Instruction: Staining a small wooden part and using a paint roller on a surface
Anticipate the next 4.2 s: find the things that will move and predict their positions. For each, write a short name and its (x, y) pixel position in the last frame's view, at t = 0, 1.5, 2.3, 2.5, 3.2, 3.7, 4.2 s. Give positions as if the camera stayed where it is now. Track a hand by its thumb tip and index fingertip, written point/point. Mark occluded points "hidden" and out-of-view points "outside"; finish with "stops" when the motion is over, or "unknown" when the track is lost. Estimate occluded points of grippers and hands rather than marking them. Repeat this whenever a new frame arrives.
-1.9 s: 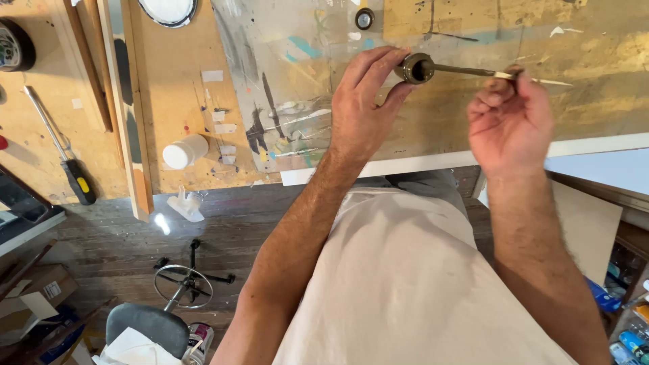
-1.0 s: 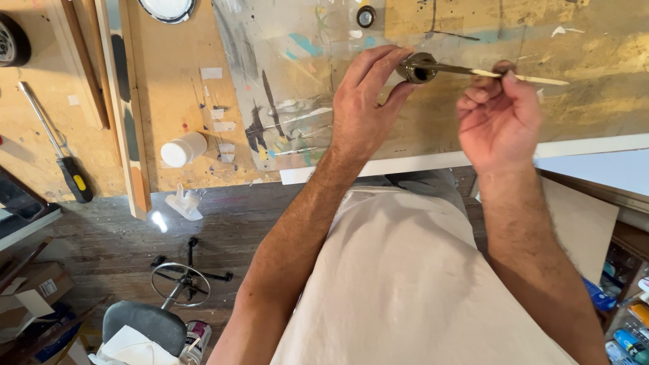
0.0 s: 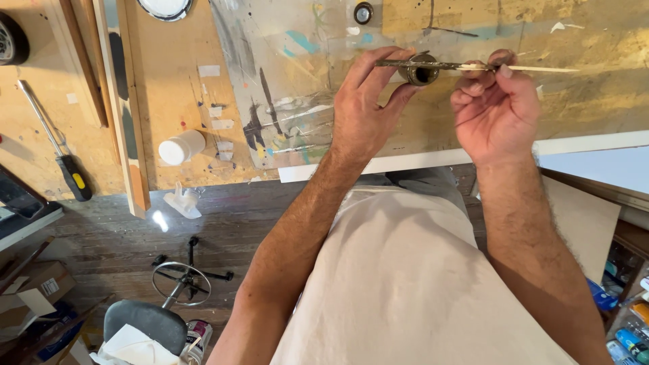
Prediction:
small glass jar of dark stain: (420, 69) (382, 63) (388, 62) stops
long wooden stir stick: (477, 67) (581, 91) (576, 70) (497, 105) (452, 146) (443, 165) (432, 170)
small dark round cup: (363, 13) (363, 13) (355, 30) (358, 69) (341, 104) (335, 113) (320, 122)
left hand: (421, 80)/(410, 55) (385, 76)/(376, 45) (362, 42)/(347, 13) (372, 79)/(352, 53) (365, 100)/(344, 85) (358, 106)/(339, 93) (348, 113)/(326, 100)
right hand: (498, 71)/(496, 61) (592, 103)/(599, 97) outside/(639, 84) (547, 116)/(540, 102) (424, 134)/(430, 119) (417, 154)/(421, 143) (410, 164)/(414, 148)

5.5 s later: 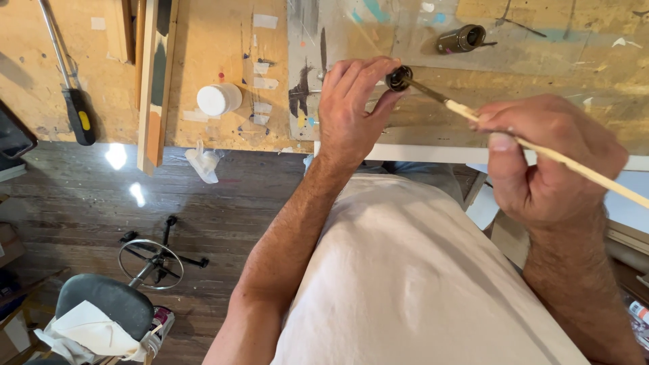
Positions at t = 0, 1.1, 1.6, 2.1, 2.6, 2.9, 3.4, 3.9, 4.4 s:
long wooden stir stick: (525, 143) (526, 110) (528, 105) (527, 97) (533, 104) (544, 113) (532, 154) (515, 132) (540, 130)
small dark round cup: (400, 78) (404, 80) (419, 84) (425, 87) (418, 80) (428, 82) (440, 83) (440, 76) (436, 75)
left hand: (409, 84)/(397, 63) (406, 83)/(403, 65) (411, 75)/(420, 70) (418, 83)/(425, 71) (418, 83)/(420, 61) (426, 84)/(429, 64) (434, 79)/(440, 68) (441, 83)/(435, 59) (437, 79)/(432, 62)
right hand: (497, 130)/(498, 120) (551, 113)/(544, 105) (596, 109)/(574, 107) (592, 98)/(573, 94) (549, 103)/(545, 107) (624, 129)/(595, 122) (582, 179)/(575, 168) (527, 136)/(523, 133) (581, 149)/(575, 137)

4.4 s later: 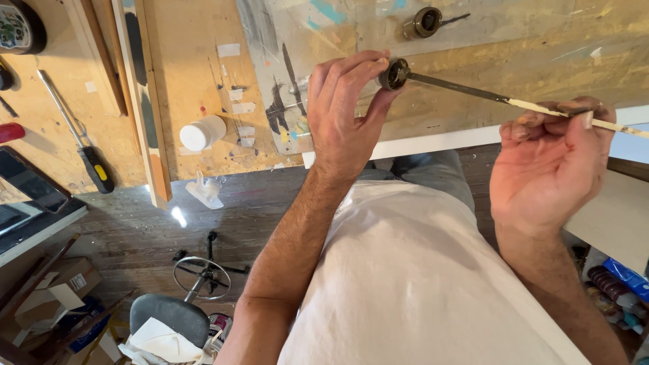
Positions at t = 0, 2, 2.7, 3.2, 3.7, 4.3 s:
long wooden stir stick: (527, 105) outside (586, 104) (582, 91) (415, 87) (412, 92)
small dark round cup: (394, 74) (335, 53) (344, 54) (333, 56) (307, 67) (316, 66)
left hand: (399, 75)/(383, 64) (341, 65)/(329, 39) (352, 65)/(340, 41) (339, 68)/(330, 45) (319, 78)/(299, 58) (327, 75)/(310, 55)
right hand: (577, 120)/(568, 108) outside (581, 122)/(592, 106) (578, 111)/(588, 92) (433, 111)/(424, 98) (432, 115)/(422, 98)

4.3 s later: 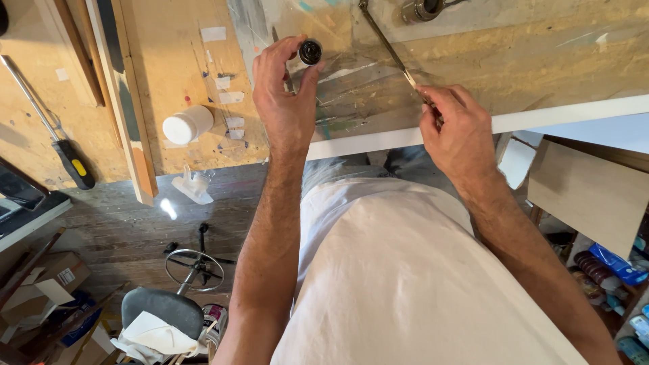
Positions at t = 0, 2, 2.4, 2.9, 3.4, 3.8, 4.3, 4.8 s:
long wooden stir stick: (411, 80) outside outside outside outside outside (541, 166) (416, 114)
small dark round cup: (309, 52) (587, 55) (606, 51) (583, 65) (576, 73) (555, 69) (313, 74) (271, 111)
left hand: (321, 62)/(303, 40) (577, 82)/(586, 40) (588, 73)/(610, 29) (570, 74)/(592, 43) (550, 70)/(579, 50) (534, 68)/(550, 49) (332, 78)/(304, 67) (289, 111)/(254, 103)
right hand: (431, 105)/(422, 87) outside outside outside outside outside (510, 138)/(491, 119) (397, 98)/(400, 82)

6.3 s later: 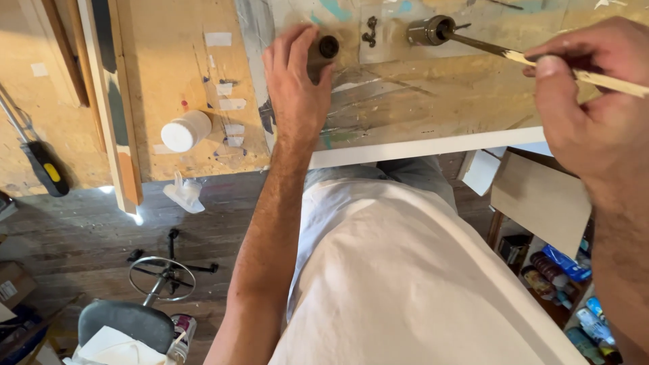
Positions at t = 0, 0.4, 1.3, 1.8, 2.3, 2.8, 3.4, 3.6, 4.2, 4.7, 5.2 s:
long wooden stir stick: (542, 65) (526, 47) (513, 24) (481, 26) (554, 8) (554, 8) hidden hidden hidden hidden hidden
small dark round cup: (327, 47) (329, 49) (329, 49) (329, 49) (324, 57) (320, 66) (30, 273) (20, 287) (13, 257) (60, 260) (40, 273)
clear spray bottle with white trigger: (185, 194) (185, 194) (185, 194) (185, 194) (185, 194) (185, 194) (185, 194) (185, 194) (185, 194) (232, 153) (161, 254)
left hand: (331, 65)/(313, 28) (443, 57)/(432, 14) (439, 46)/(429, 13) (439, 44)/(427, 13) (388, 52)/(353, 16) (334, 74)/(313, 55) (53, 260)/(20, 266) (43, 275)/(12, 283) (39, 251)/(7, 248) (83, 256)/(54, 249) (57, 272)/(35, 263)
right hand: (546, 59)/(540, 52) (498, 36)/(487, 36) (509, 18)/(503, 37) (486, 27)/(494, 40) (487, 72)/(509, 49) (473, 112)/(462, 102) (147, 235)/(132, 226) (115, 290)/(109, 282) (155, 253)/(172, 245) (221, 161)/(234, 149) (154, 254)/(137, 231)

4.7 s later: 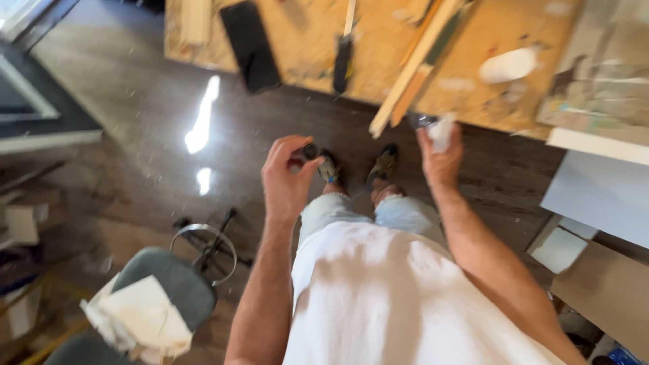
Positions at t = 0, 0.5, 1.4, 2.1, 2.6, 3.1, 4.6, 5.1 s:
small dark round cup: (308, 152) (226, 173) (216, 164) (228, 153) (232, 153) (231, 151) (210, 153) (213, 151)
clear spray bottle with white trigger: (433, 129) (332, 199) (224, 183) (230, 169) (233, 168) (231, 164) hidden hidden
left hand: (323, 158)/(306, 140) (235, 180)/(224, 162) (215, 170)/(215, 159) (230, 162)/(228, 149) (234, 160)/(232, 147) (232, 158)/(231, 143) (216, 161)/(209, 146) (218, 160)/(212, 144)
right hand: (421, 132)/(443, 124) (323, 197)/(323, 167) (220, 188)/(225, 185) (227, 174)/(237, 177) (230, 172)/(241, 174) (230, 166)/(240, 170) unknown

